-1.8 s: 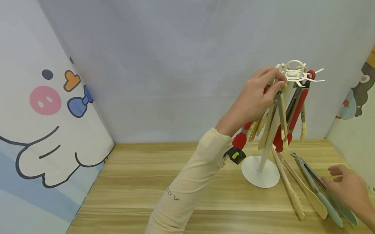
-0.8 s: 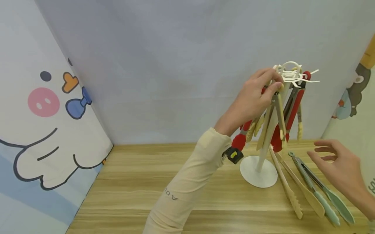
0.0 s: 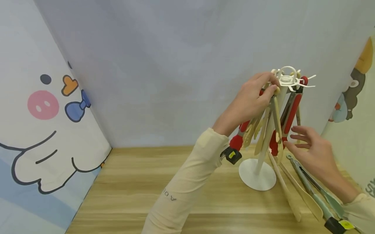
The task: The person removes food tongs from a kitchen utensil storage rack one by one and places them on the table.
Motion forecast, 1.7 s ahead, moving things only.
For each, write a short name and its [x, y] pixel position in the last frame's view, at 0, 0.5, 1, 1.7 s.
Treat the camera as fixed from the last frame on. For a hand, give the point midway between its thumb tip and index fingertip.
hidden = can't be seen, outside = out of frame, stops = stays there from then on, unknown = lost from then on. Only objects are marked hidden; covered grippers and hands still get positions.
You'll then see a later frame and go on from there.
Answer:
right hand: [279, 134] [278, 126] [278, 124] [278, 128]

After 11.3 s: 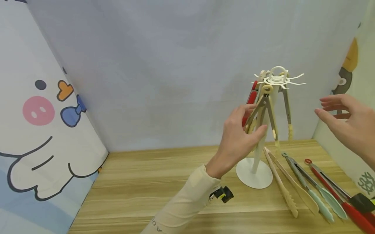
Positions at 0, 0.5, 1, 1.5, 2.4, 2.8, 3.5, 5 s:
right hand: [309, 105] [295, 80] [271, 78] [268, 85] stops

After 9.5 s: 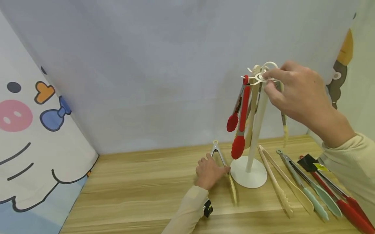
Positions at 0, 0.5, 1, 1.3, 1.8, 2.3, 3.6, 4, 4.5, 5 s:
yellow and steel tongs: [223, 168] [222, 168] [220, 168] [221, 167] [222, 167] [222, 179] stops
small red and steel tongs: [241, 116] [241, 116] [241, 116] [241, 116] [241, 116] [241, 116] [241, 116] [241, 116] [241, 116] [248, 124]
left hand: [216, 160] [217, 162] [217, 162] [216, 164] [217, 164] [215, 160] [216, 150] [220, 142] [231, 131] [240, 125]

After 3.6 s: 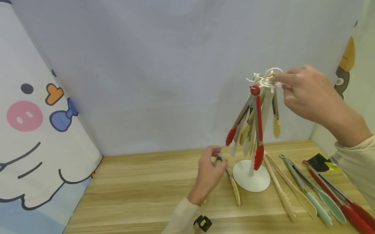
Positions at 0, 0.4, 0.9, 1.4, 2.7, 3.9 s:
left hand: [220, 152] [225, 145] [235, 134] [244, 127] [246, 129] unknown
right hand: [270, 85] [262, 88] stops

